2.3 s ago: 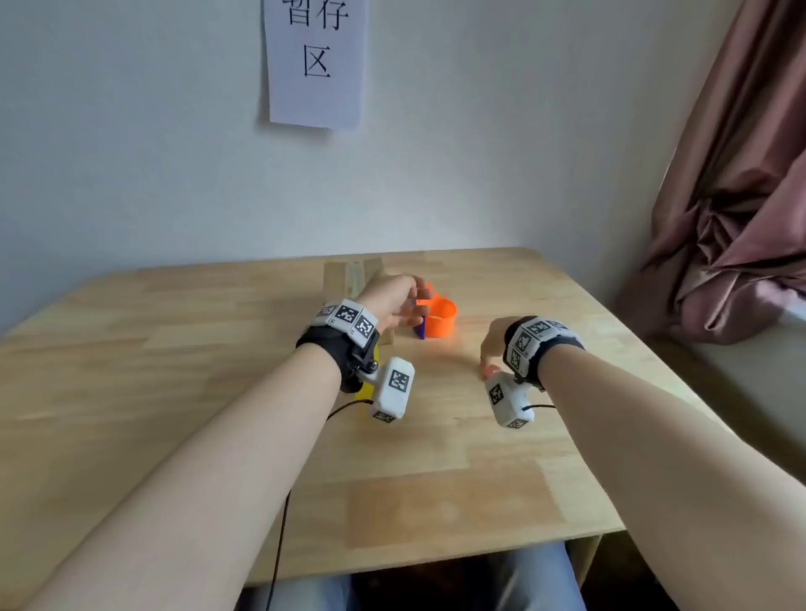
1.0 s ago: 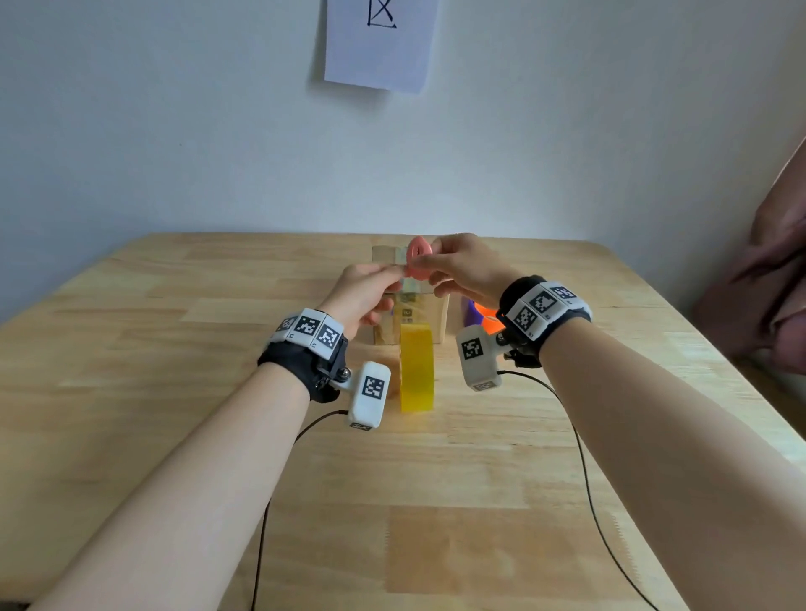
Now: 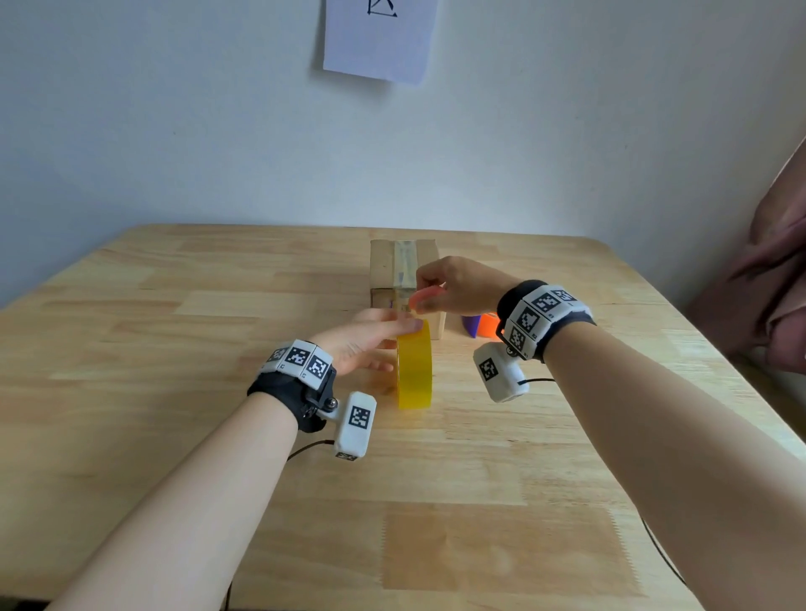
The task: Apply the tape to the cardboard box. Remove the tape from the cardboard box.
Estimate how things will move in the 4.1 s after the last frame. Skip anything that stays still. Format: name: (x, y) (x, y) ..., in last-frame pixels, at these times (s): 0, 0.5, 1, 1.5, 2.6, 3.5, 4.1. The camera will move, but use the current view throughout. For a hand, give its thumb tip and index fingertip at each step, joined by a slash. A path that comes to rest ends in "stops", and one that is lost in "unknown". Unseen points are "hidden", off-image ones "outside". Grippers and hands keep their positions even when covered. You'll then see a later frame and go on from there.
yellow tape roll: (414, 363) (416, 363) (415, 363) (417, 364) (494, 331) (553, 357) (553, 357)
small pink cutter: (424, 299) (416, 300) (413, 300) (489, 353) (489, 380) stops
left hand: (423, 325)/(416, 323) (429, 323)/(413, 313) (425, 327)/(413, 311) (424, 327)/(417, 318) (419, 312)/(420, 327) (414, 323)/(408, 329) (396, 328)/(390, 331)
right hand: (416, 304)/(430, 304) (413, 309)/(421, 309) (413, 308)/(419, 309) (481, 357)/(503, 360) (468, 305)/(504, 303) (462, 262)/(470, 288) (393, 288)/(392, 283)

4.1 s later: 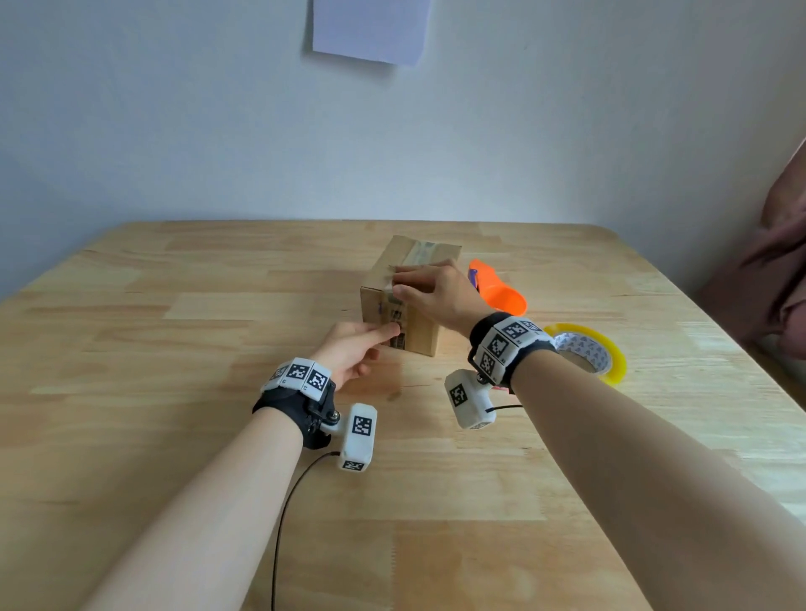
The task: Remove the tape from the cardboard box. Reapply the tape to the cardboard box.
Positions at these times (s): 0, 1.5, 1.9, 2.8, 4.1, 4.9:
yellow tape roll: (584, 353) (584, 353) (584, 353) (584, 353) (488, 338) (416, 374)
left hand: (399, 329)/(392, 331) (395, 340)/(388, 342) (395, 341)/(389, 342) (397, 338)/(386, 338) (483, 283)/(486, 306) (423, 358)/(429, 342)
right hand: (394, 286)/(393, 280) (381, 285)/(400, 281) (389, 325)/(401, 276) (399, 319)/(386, 267) (483, 286)/(479, 267) (417, 329)/(418, 310)

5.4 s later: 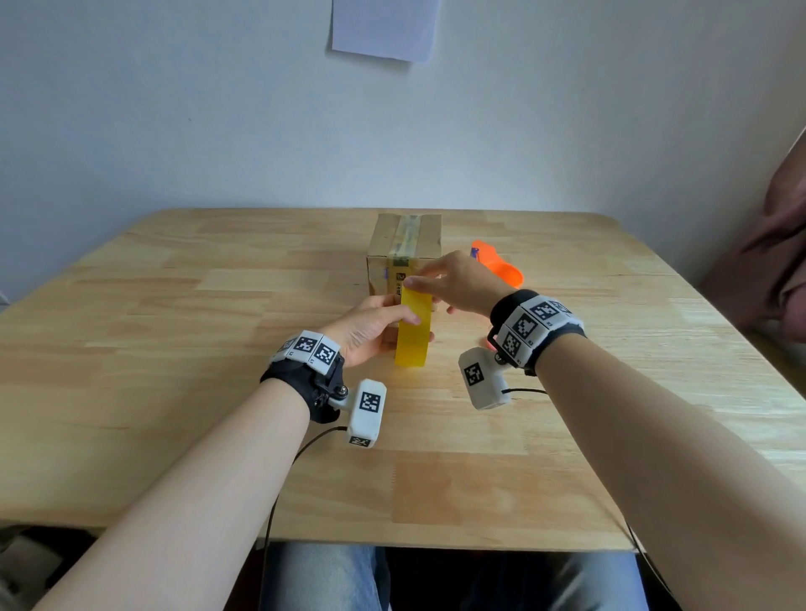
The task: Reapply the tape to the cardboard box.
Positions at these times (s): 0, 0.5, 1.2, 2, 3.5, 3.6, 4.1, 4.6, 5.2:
yellow tape roll: (413, 322) (410, 323) (405, 330) (408, 325) (409, 314) (409, 316) (408, 313) (420, 301) (421, 289)
left hand: (420, 324)/(425, 313) (422, 315)/(422, 307) (419, 322)/(424, 317) (421, 308)/(424, 309) (421, 310)/(422, 299) (420, 308)/(420, 300) (420, 320)/(420, 305) (426, 299)/(410, 269) (409, 288)/(412, 285)
right hand: (402, 281)/(412, 290) (415, 286)/(426, 280) (402, 287)/(409, 268) (409, 289)/(403, 270) (413, 284)/(415, 257) (413, 277)/(413, 263) (409, 281)/(409, 265) (423, 294)/(438, 258) (424, 286)/(431, 256)

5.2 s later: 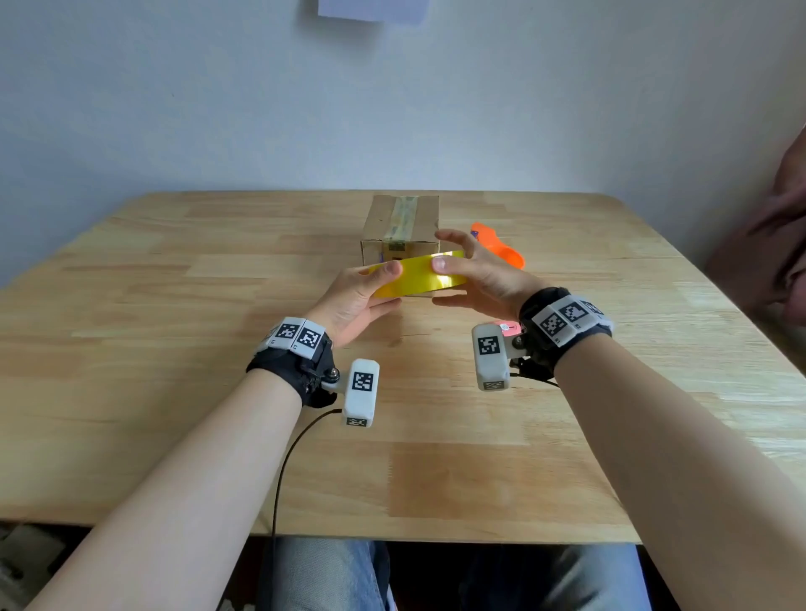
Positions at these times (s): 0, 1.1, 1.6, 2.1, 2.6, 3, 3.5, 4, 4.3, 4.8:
yellow tape roll: (417, 275) (404, 265) (413, 270) (421, 285) (423, 287) (426, 295) (422, 297) (422, 298) (420, 300) (410, 301)
left hand: (404, 274)/(408, 269) (398, 254)/(383, 264) (423, 265)/(392, 254) (441, 289)/(410, 255) (444, 298)/(430, 288) (445, 307)/(429, 296) (443, 312)/(428, 301) (445, 315)/(429, 305) (436, 306)/(428, 289) (422, 291)/(424, 287)
right hand: (421, 271)/(428, 239) (419, 246)/(447, 232) (428, 238)/(458, 233) (418, 258)/(451, 236) (420, 263)/(437, 236) (420, 268)/(437, 244) (418, 272)/(432, 248) (417, 270)/(431, 251) (414, 265)/(434, 256) (425, 268)/(419, 261)

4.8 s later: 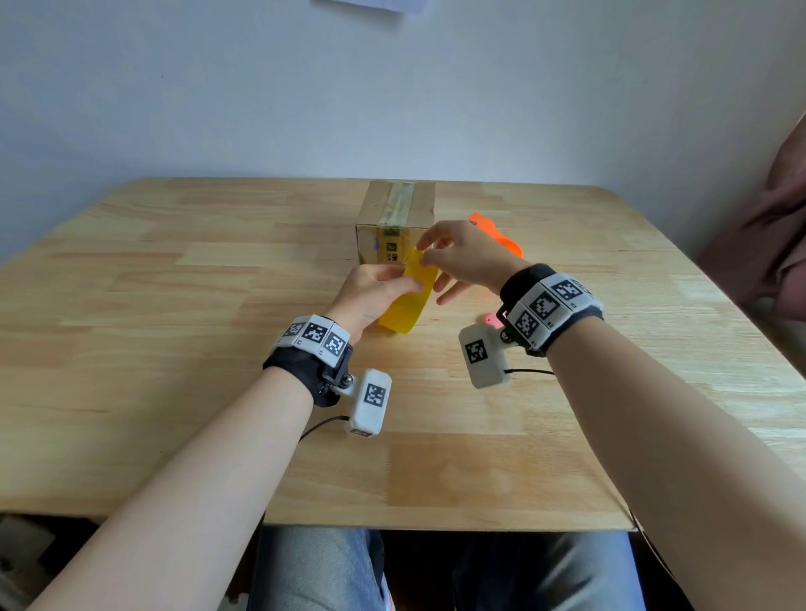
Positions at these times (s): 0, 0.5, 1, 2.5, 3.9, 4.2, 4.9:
right hand: (424, 258)/(418, 251) (422, 259)/(412, 256) (425, 261)/(418, 257) (431, 258)/(430, 263) (443, 239)/(444, 213) (435, 250)/(447, 242) (430, 249)/(417, 251)

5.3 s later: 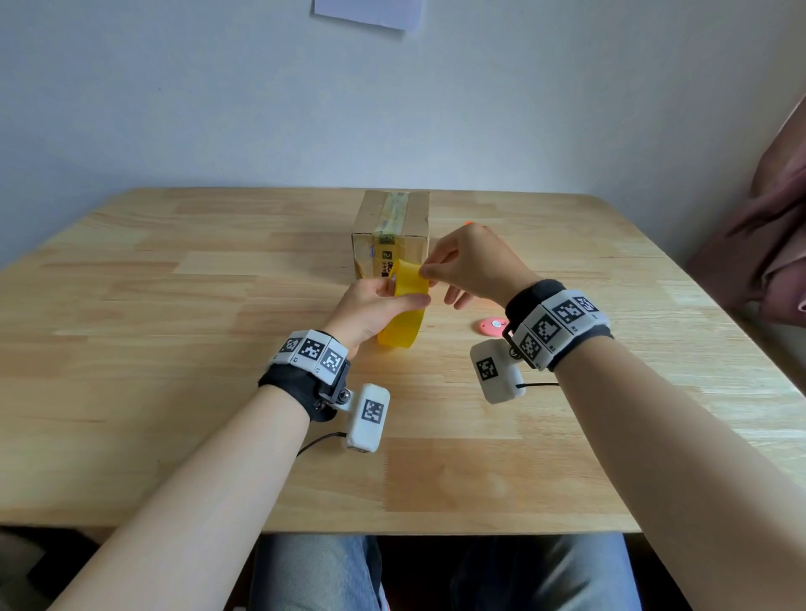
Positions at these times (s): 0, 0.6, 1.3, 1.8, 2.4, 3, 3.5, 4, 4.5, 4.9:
yellow tape roll: (404, 304) (393, 283) (399, 255) stops
left hand: (429, 293)/(422, 290) (416, 292)/(406, 282) (417, 267)/(408, 259) (414, 267)/(405, 255) (416, 269)/(403, 264) (416, 267)/(399, 269) (417, 264)/(395, 274) (419, 265)/(397, 272) (414, 266)/(406, 262) (419, 268)/(404, 272)
right hand: (425, 271)/(430, 280) (397, 278)/(413, 258) (404, 245)/(421, 245) (399, 246)/(415, 253) (399, 245)/(419, 246) (396, 245)/(416, 242) (401, 244)/(420, 242) (398, 246)/(416, 248) (409, 242)/(412, 233) (417, 243)/(417, 245)

